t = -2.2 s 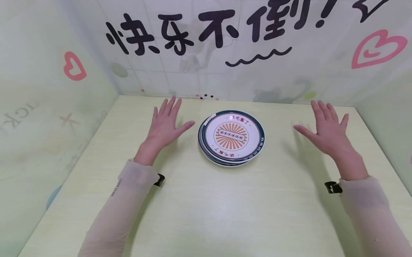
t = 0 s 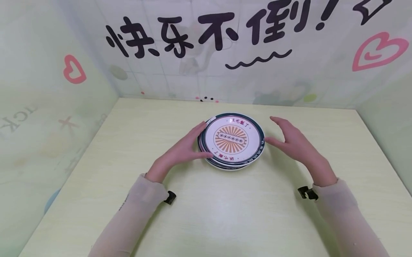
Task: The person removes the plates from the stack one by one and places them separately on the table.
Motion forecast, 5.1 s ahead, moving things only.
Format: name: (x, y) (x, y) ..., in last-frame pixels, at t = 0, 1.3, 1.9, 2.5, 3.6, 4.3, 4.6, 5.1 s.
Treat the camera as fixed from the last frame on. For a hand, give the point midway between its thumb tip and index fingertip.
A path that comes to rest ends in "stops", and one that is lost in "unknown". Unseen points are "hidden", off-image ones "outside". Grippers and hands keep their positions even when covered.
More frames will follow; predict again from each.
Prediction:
small white plate with orange sunburst: (232, 138) (231, 139) (232, 138) (235, 139) (240, 139) (245, 143) (247, 143) (249, 139)
right hand: (262, 128) (250, 135) (250, 136) (254, 136) (260, 135) (265, 136) (267, 136) (269, 132)

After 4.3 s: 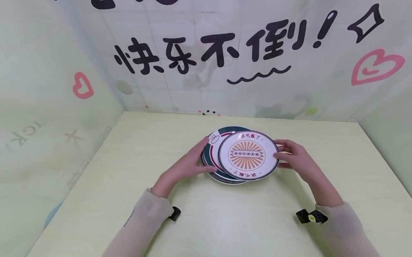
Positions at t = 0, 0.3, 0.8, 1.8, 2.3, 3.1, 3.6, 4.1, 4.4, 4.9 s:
small white plate with orange sunburst: (247, 154) (249, 154) (251, 151) (263, 140) (270, 135) (279, 131) (283, 130) (285, 129) (287, 129) (290, 128)
right hand: (267, 147) (269, 147) (270, 144) (285, 137) (293, 135) (302, 133) (305, 132) (307, 132) (308, 132) (311, 133)

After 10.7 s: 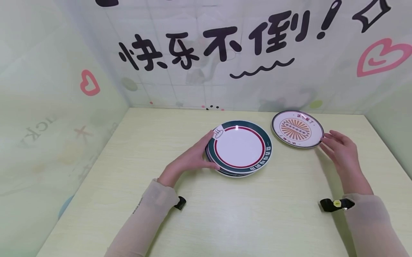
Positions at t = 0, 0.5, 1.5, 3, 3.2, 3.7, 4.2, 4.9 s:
right hand: (319, 132) (314, 131) (298, 130) (270, 136) (268, 137) (264, 140) (263, 140) (262, 142)

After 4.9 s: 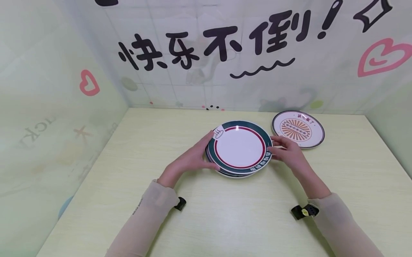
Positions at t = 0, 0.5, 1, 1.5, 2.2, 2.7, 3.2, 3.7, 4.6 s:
green-rimmed plate with red ring: (239, 147) (240, 147) (244, 147) (249, 144) (257, 141) (265, 138) (273, 135) (281, 133) (300, 131)
right hand: (262, 142) (262, 142) (267, 141) (272, 140) (280, 137) (288, 136) (297, 135) (304, 133) (324, 135)

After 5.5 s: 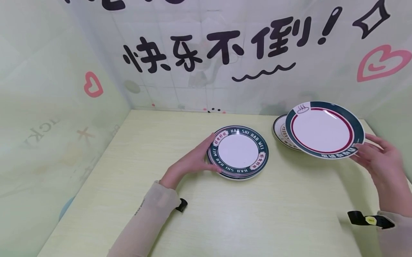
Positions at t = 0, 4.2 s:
green-rimmed plate with red ring: (324, 130) (359, 140)
right hand: (350, 137) (378, 148)

